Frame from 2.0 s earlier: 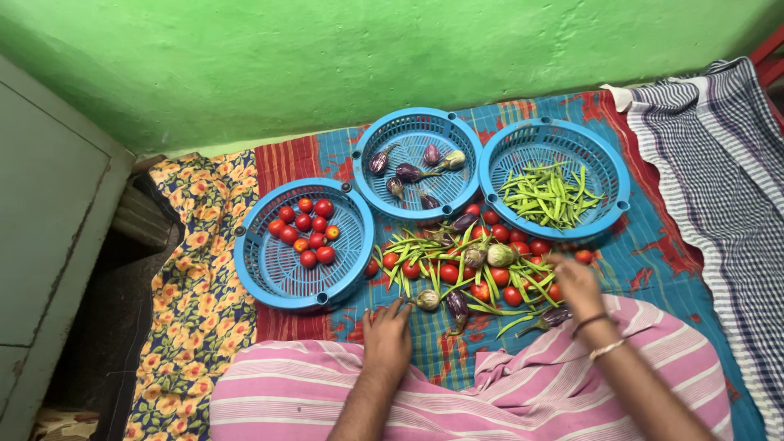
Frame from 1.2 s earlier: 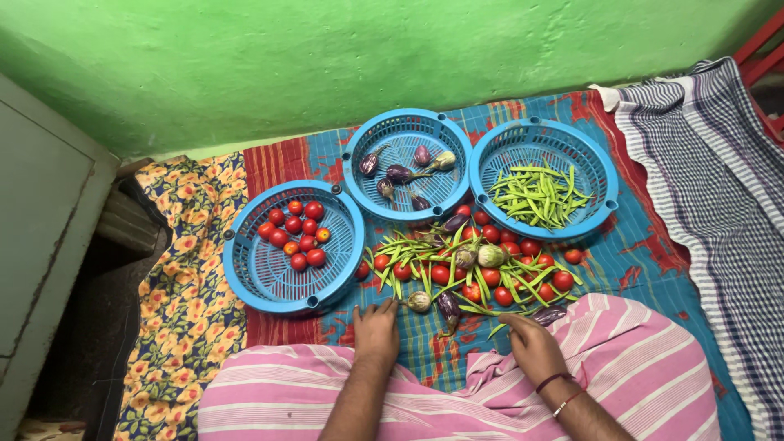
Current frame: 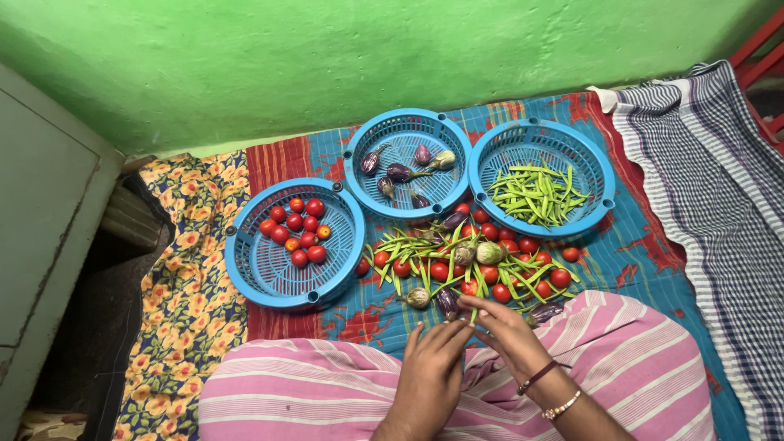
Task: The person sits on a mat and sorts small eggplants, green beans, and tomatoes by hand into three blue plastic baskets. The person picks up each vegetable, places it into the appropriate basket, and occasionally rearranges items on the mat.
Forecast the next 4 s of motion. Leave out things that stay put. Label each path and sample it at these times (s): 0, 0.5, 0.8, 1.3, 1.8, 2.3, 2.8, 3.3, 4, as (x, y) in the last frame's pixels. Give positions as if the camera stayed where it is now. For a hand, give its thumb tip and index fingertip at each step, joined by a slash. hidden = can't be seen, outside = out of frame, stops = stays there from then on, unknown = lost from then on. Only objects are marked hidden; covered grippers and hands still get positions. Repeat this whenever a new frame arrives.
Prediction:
green bean: (473, 314) (471, 310) (467, 308) (480, 298) (480, 292) hidden hidden hidden hidden
left hand: (459, 355)/(469, 324) (461, 348)/(468, 316) (452, 353)/(463, 313) (455, 356)/(467, 318) (455, 353)/(468, 317) (416, 338)/(423, 302) (400, 319)/(401, 300) (388, 306)/(390, 284) (389, 304)/(393, 287)
right hand: (479, 313)/(463, 301) (479, 315)/(461, 300) (480, 316)/(463, 300) (510, 294)/(496, 277) (482, 324)/(465, 308) (541, 255)/(528, 247) (547, 294)/(538, 279) (534, 306)/(525, 289) (527, 309)/(517, 292)

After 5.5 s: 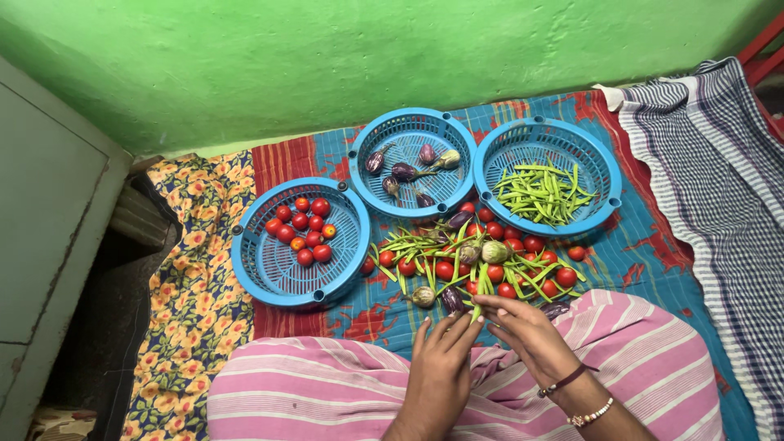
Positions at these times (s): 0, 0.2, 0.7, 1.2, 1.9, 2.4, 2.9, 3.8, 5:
purple striped eggplant: (452, 300) (452, 300) (452, 300) (452, 300) (452, 300) (452, 300) (452, 300) (452, 300) (477, 306)
green bean: (478, 305) (474, 306) (476, 296) (484, 298) (484, 290) (542, 244) hidden hidden hidden
left hand: (465, 354)/(478, 318) (462, 352)/(473, 314) (465, 346)/(471, 312) (466, 351)/(475, 320) (473, 350)/(482, 321) (402, 325)/(410, 301) (409, 336)/(420, 309) (457, 352)/(459, 320) (468, 342)/(485, 311)
right hand: (499, 313)/(480, 299) (496, 313)/(478, 299) (486, 317)/(468, 304) (513, 284)/(497, 272) (492, 322)/(475, 305) (550, 258)/(537, 246) (530, 285)/(521, 275) (501, 335)/(491, 325) (496, 304)/(479, 306)

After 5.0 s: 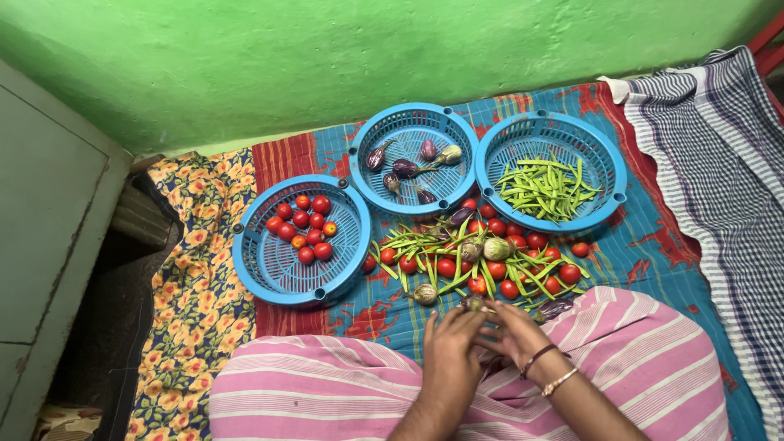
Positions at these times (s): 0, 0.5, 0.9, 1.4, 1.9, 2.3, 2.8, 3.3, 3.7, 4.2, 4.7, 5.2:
purple striped eggplant: (475, 306) (490, 290) (465, 290) (479, 294) (493, 300) (473, 204) (411, 148) stops
pale green round eggplant: (425, 294) (425, 294) (425, 294) (425, 294) (425, 294) (425, 294) (425, 294) (427, 295) (426, 292) (443, 297) (484, 297) (493, 293)
left hand: (467, 342)/(483, 311) (497, 343)/(484, 305) (469, 310)/(442, 282) (473, 319)/(458, 279) (446, 309)/(440, 282) (425, 322)/(427, 301) (417, 320)/(418, 302) (426, 330)/(434, 312) (419, 329)/(431, 305) (452, 326)/(453, 309) (492, 332)/(495, 312) (472, 319)/(465, 286)
right hand: (496, 304)/(479, 305) (500, 284)/(488, 278) (498, 293)/(483, 276) (488, 290)/(477, 280) (494, 292)/(492, 289) (504, 209)/(499, 209) (508, 276)/(507, 261) (516, 319)/(503, 303) (509, 323)/(498, 309) (498, 315)/(489, 301) (490, 288)/(474, 280) (511, 279)/(488, 279)

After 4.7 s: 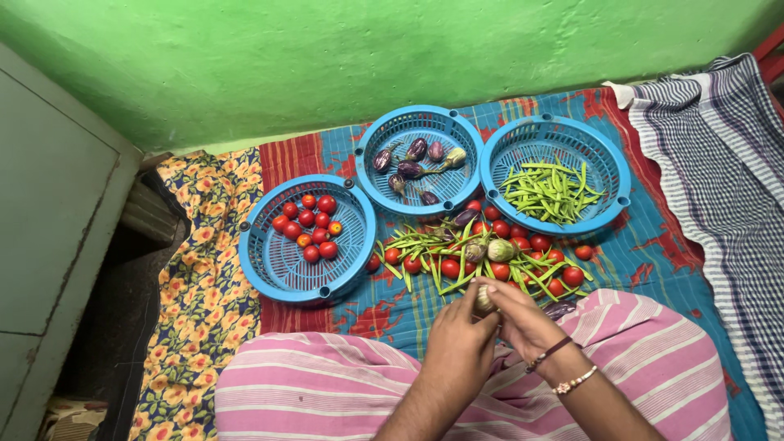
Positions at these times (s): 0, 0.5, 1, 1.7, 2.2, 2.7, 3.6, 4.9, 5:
pale green round eggplant: (486, 298) (495, 294) (493, 301) (486, 297) (485, 297) (484, 298) (493, 305) (447, 174) (447, 174)
left hand: (494, 333)/(497, 313) (474, 320)/(467, 286) (472, 321)/(471, 291) (474, 323)/(473, 306) (465, 334)/(470, 309) (466, 331)/(470, 312) (475, 325)/(478, 308) (399, 324)/(403, 311) (399, 324)/(402, 310)
right hand: (492, 289)/(476, 281) (513, 280)/(490, 280) (512, 287)/(490, 285) (497, 295)/(479, 287) (497, 296)/(480, 290) (496, 297)/(481, 291) (503, 292)/(487, 289) (530, 301)/(526, 289) (535, 304)/(531, 287)

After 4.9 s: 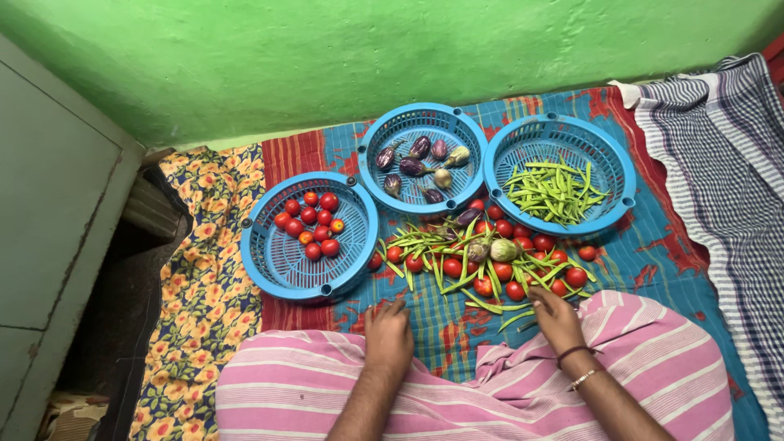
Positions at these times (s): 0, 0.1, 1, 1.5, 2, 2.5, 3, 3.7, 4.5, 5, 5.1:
green bean: (409, 278) (409, 278) (409, 278) (406, 277) (411, 294) (444, 280) (488, 298) (477, 295) (472, 301) (484, 301) (485, 301)
left hand: (403, 324)/(407, 312) (403, 324)/(406, 310) (414, 317)/(416, 289) (409, 315)/(407, 290) (416, 325)/(412, 312) (432, 333)/(441, 300) (459, 348)/(476, 314) (460, 346)/(467, 316) (451, 342)/(456, 315) (465, 343)/(471, 316) (466, 344)/(472, 317)
right hand: (535, 303)/(531, 291) (540, 306)/(536, 289) (525, 315)/(517, 302) (525, 317)/(515, 304) (525, 318)/(516, 305) (506, 321)/(496, 312) (493, 309)/(478, 297) (489, 319)/(472, 303) (504, 313)/(489, 297) (488, 325)/(468, 309) (492, 320)/(473, 305)

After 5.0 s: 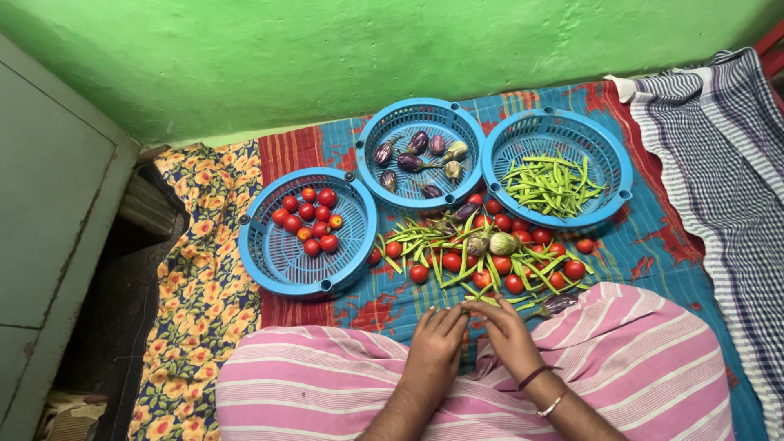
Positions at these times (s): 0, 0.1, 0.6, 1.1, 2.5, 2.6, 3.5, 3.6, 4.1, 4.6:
green bean: (478, 296) (478, 296) (478, 296) (478, 296) (478, 296) (478, 296) (450, 302) (446, 301) (433, 297) (433, 301)
left hand: (462, 337)/(468, 310) (463, 338)/(469, 311) (463, 347)/(473, 314) (461, 348)/(475, 314) (444, 343)/(451, 326) (444, 344)/(450, 328) (452, 345)/(463, 312) (455, 341)/(463, 311) (446, 328)/(452, 299) (429, 320)/(430, 290)
right hand: (484, 320)/(464, 304) (489, 314)/(469, 300) (509, 295)/(492, 279) (485, 320)/(467, 305) (508, 334)/(492, 314) (506, 334)/(489, 313) (485, 332)/(471, 324) (481, 334)/(467, 325) (476, 339)/(458, 321) (476, 329)/(461, 313)

